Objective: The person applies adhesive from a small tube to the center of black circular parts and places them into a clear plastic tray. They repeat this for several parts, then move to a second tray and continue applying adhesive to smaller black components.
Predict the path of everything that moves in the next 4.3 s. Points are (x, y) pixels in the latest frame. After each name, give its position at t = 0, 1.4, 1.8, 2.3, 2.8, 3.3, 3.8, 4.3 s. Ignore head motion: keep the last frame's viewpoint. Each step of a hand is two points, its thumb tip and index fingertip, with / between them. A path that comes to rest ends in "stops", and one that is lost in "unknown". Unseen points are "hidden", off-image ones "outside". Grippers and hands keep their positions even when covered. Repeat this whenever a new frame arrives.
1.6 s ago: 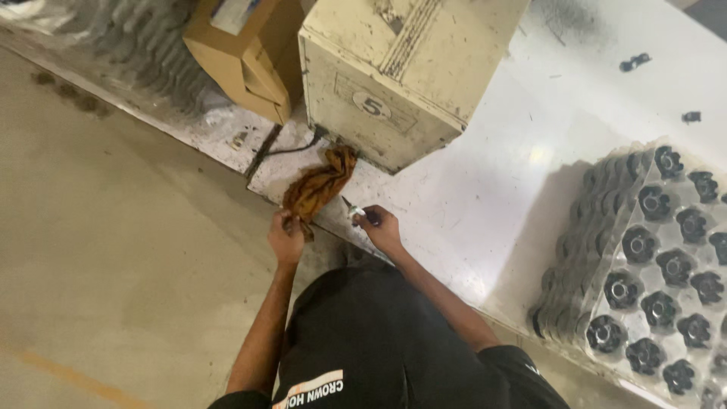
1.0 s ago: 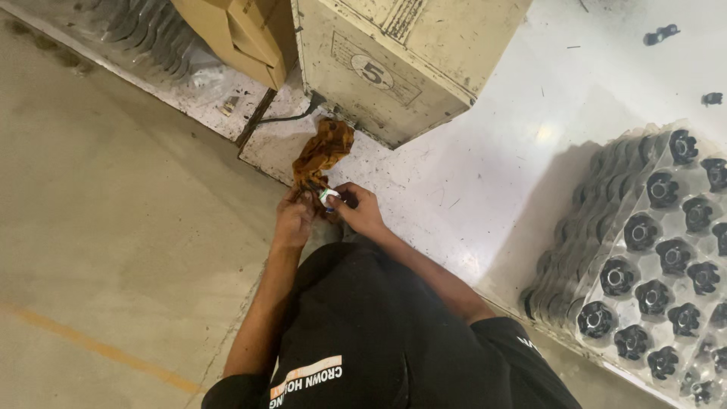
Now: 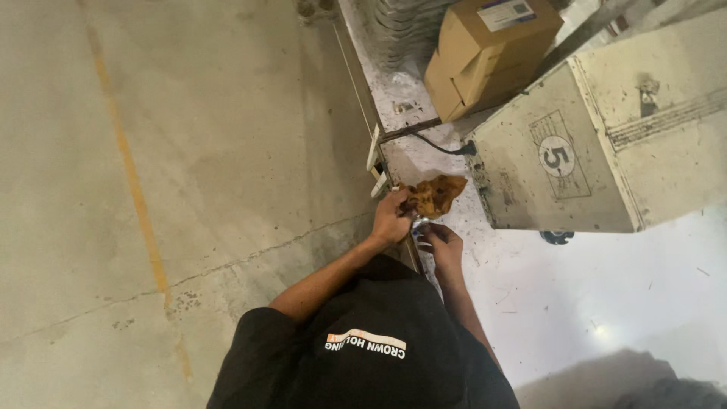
orange stained rag: (435, 195) (430, 212) (432, 211) (461, 224) (465, 207) (458, 216) (459, 229) (462, 233)
small white and green adhesive tube: (420, 226) (431, 241) (427, 242) (447, 252) (445, 230) (439, 231) (433, 243) (434, 245)
left hand: (415, 209)/(412, 190) (423, 225)/(426, 212) (422, 221)/(427, 215) (448, 228)/(457, 224) (448, 207)/(461, 206) (444, 211)/(452, 212) (446, 225)/(454, 227) (448, 229)/(457, 231)
right hand: (426, 228)/(424, 225) (423, 241)/(418, 237) (427, 249)/(426, 242) (446, 268)/(445, 260) (443, 241)/(439, 234) (436, 231)/(431, 231) (436, 245)/(431, 244) (439, 250)/(433, 247)

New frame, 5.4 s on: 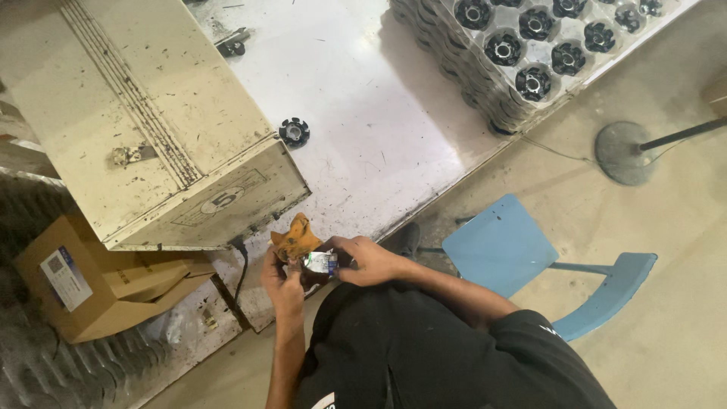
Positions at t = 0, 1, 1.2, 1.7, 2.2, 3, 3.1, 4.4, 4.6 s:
orange stained rag: (295, 241) (290, 255) (294, 253) (302, 251) (294, 259) (300, 261) (295, 259) (286, 254) (305, 270)
small white and green adhesive tube: (320, 262) (313, 282) (314, 282) (321, 283) (325, 282) (330, 274) (327, 267) (319, 258) (318, 256)
left hand: (293, 256)/(291, 246) (281, 271)/(279, 267) (282, 269)/(285, 262) (290, 269)/(287, 259) (306, 272)/(296, 269) (310, 275)/(299, 269) (306, 273)/(296, 268) (292, 275)/(286, 264) (294, 272)/(295, 262)
right hand: (340, 272)/(325, 250) (353, 277)/(331, 290) (350, 279)/(332, 289) (344, 297)/(335, 292) (338, 288)/(343, 274) (333, 276)/(336, 262) (331, 267)/(326, 262) (317, 260)/(320, 252) (318, 258)/(319, 250)

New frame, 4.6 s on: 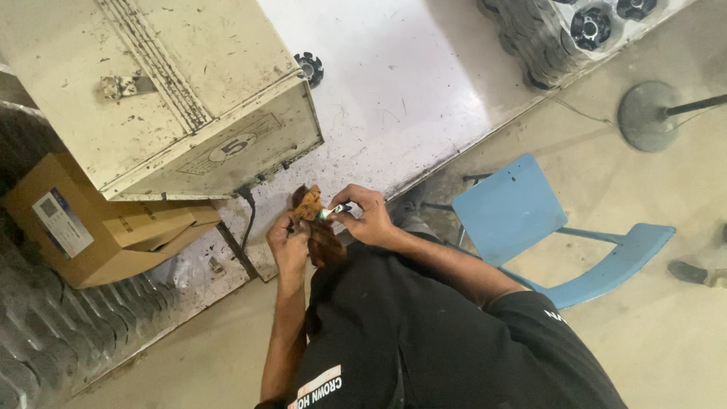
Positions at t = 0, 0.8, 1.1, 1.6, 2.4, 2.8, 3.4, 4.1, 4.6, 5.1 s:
orange stained rag: (315, 224) (306, 210) (302, 209) (291, 209) (280, 222) (280, 222) (280, 222) (280, 222) hidden hidden
small white and green adhesive tube: (333, 212) (330, 206) (332, 199) (334, 194) (310, 247) (249, 323) outside outside outside outside
left hand: (304, 226)/(306, 215) (299, 214)/(297, 205) (284, 206)/(284, 198) (274, 197)/(265, 191) (287, 324)/(283, 322) (337, 408)/(342, 405) outside outside outside outside
right hand: (332, 214)/(334, 206) (328, 209)/(332, 200) (331, 202)/(334, 193) (336, 198)/(336, 188) (310, 247)/(309, 239) (249, 325)/(245, 315) outside outside outside outside

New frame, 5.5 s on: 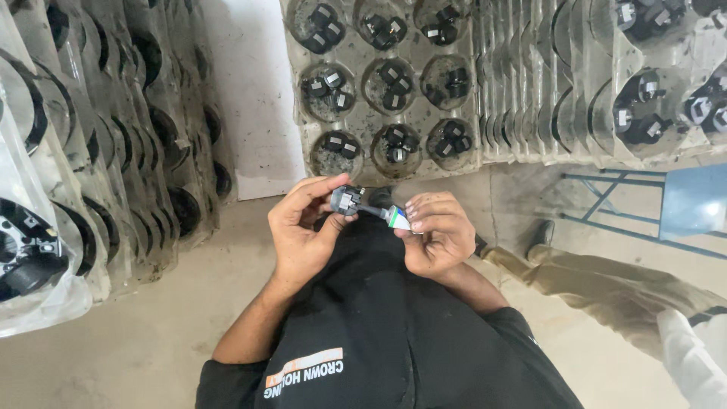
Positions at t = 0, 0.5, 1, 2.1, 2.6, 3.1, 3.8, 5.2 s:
small white and green adhesive tube: (399, 218) (390, 221) (390, 220) (401, 219) (396, 221) (431, 207) (422, 201) (417, 192)
small black round component: (346, 200) (344, 200) (343, 196) (362, 208) (353, 212) (327, 174) stops
left hand: (348, 210)/(343, 178) (345, 211)/(343, 178) (346, 209)/(341, 175) (355, 223)/(369, 193) (340, 223)/(362, 202) (335, 183)/(321, 163) (286, 165)/(302, 170) (309, 150)/(327, 141)
right hand: (398, 222)/(417, 223) (392, 216)/(408, 225) (396, 214)/(409, 225) (405, 213)/(421, 223) (400, 219)/(417, 223) (430, 211)/(452, 212) (422, 205)/(443, 201) (416, 198)/(435, 196)

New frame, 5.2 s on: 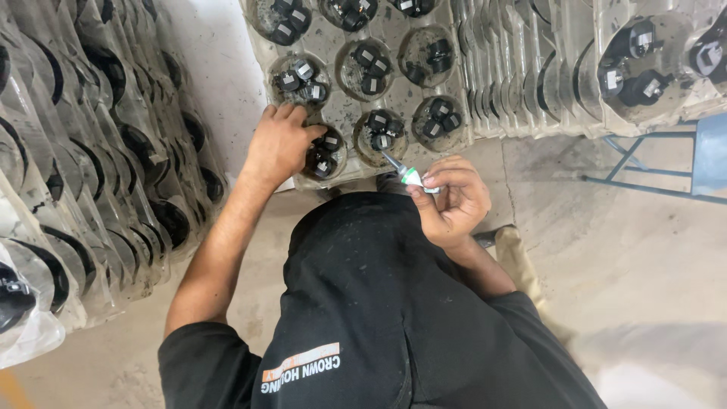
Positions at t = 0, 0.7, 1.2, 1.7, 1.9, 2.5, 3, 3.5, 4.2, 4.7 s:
small white and green adhesive tube: (412, 177) (388, 191) (374, 216) (370, 215) (367, 216) (376, 206) (370, 205) (366, 202) (397, 189) (402, 181)
small black round component: (315, 134) (306, 173) (318, 193) (323, 195) (321, 193) (328, 192) (335, 195) (328, 193) (307, 155) hidden
left hand: (303, 143)/(321, 132) (316, 183)/(290, 153) (327, 198)/(315, 167) (335, 204)/(322, 171) (333, 204)/(320, 171) (334, 208)/(332, 172) (330, 209)/(339, 179) (319, 206)/(340, 178) (303, 169)/(299, 149) (318, 162)/(313, 141)
right hand: (412, 183)/(431, 180) (387, 197)/(407, 189) (371, 214)/(391, 215) (375, 209)/(387, 218) (376, 209)/(384, 218) (373, 207)/(391, 208) (370, 203)/(387, 205) (367, 200)/(383, 200) (393, 192)/(413, 189) (398, 185)/(418, 182)

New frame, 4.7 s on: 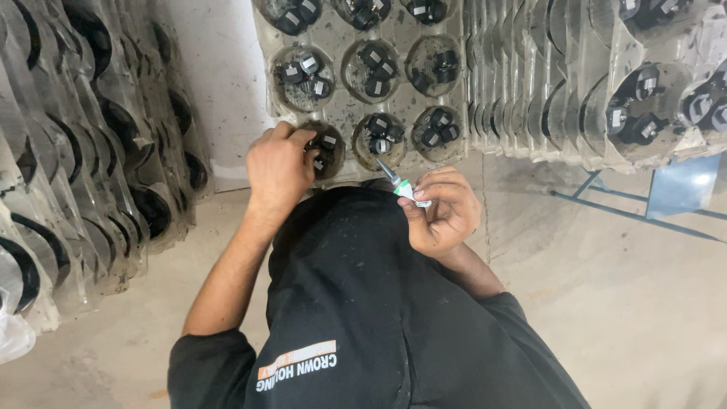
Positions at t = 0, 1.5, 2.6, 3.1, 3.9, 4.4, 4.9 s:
small white and green adhesive tube: (406, 191) (384, 216) (388, 214) (386, 211) (433, 190) (459, 175) (460, 169)
small black round component: (327, 141) (338, 191) (349, 198) (347, 195) (326, 148) hidden hidden
left hand: (314, 158)/(311, 137) (342, 201)/(337, 167) (347, 213)/(354, 179) (338, 207)/(353, 179) (334, 157)/(321, 136) (329, 105)/(307, 101) (319, 98)/(301, 83)
right hand: (401, 194)/(422, 193) (386, 211)/(401, 219) (385, 212)/(406, 216) (384, 209)/(404, 213) (428, 193)/(452, 193) (453, 178)/(477, 178) (448, 173)/(476, 173)

